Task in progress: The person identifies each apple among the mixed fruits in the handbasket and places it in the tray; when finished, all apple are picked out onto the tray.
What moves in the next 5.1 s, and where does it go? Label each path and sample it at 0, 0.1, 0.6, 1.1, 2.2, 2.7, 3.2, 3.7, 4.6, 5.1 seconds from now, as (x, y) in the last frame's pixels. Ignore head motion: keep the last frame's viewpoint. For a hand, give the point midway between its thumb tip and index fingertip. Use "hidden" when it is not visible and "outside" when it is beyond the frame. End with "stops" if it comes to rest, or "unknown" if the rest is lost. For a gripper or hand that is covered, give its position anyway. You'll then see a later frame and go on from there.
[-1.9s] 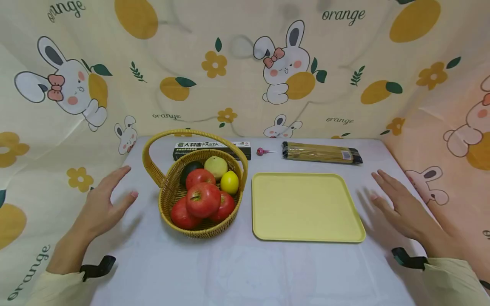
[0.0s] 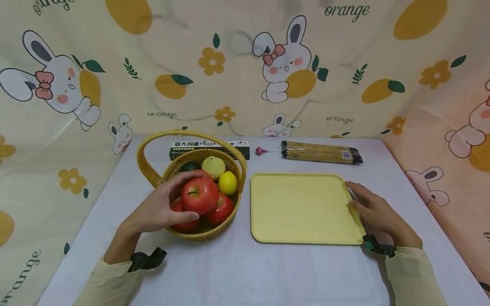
red apple: (200, 196) (201, 195) (239, 195) (292, 194) (329, 190) stops
left hand: (207, 195) (208, 194) (246, 193) (300, 193) (336, 188) (333, 184) (331, 199) (269, 201) (201, 177) (206, 182)

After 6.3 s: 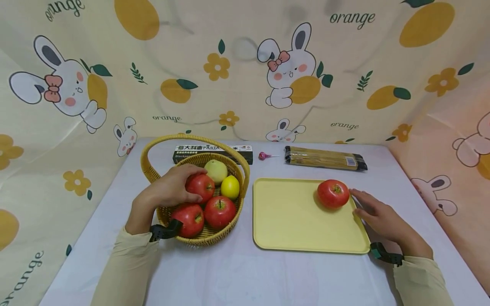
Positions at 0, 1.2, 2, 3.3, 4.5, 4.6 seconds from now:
red apple: (200, 187) (224, 205) (308, 203) (302, 192) stops
left hand: (210, 185) (228, 201) (311, 199) (306, 187) (237, 216) (224, 212)

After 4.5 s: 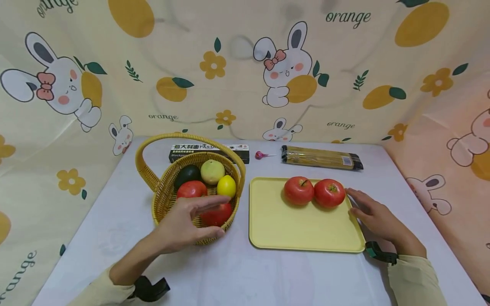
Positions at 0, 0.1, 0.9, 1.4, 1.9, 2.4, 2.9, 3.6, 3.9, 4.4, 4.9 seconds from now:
red apple: (191, 192) (191, 192) (192, 195) (194, 195) (193, 193) (195, 189) (222, 204) (280, 218) (297, 218) (319, 223) (329, 225)
left hand: (233, 215) (219, 211) (197, 195) (201, 195) (201, 193) (201, 190) (228, 203) (284, 213) (300, 212) (323, 217) (333, 219)

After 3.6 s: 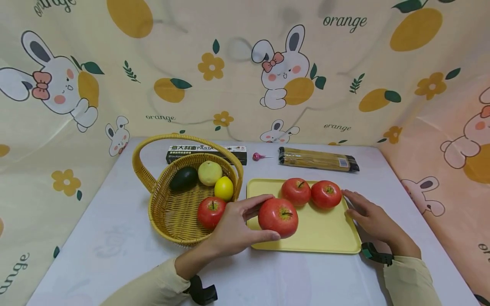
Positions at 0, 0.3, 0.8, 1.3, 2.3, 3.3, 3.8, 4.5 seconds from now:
red apple: (278, 218) (294, 219) (316, 224) (326, 226) (333, 225) stops
left hand: (282, 214) (297, 213) (320, 218) (330, 220) (334, 223) (250, 229) (200, 209) (218, 210)

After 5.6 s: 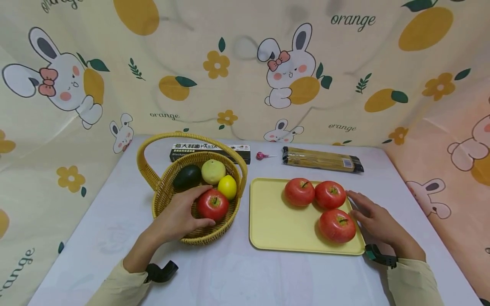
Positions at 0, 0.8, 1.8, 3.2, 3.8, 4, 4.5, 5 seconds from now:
red apple: (213, 206) (213, 207) (242, 210) (305, 222) stops
left hand: (219, 205) (220, 206) (245, 208) (311, 220) (310, 221) (309, 220) (251, 193) (99, 123)
right hand: (349, 202) (349, 202) (349, 202) (349, 202) (350, 202) (350, 201) (369, 193) (416, 154)

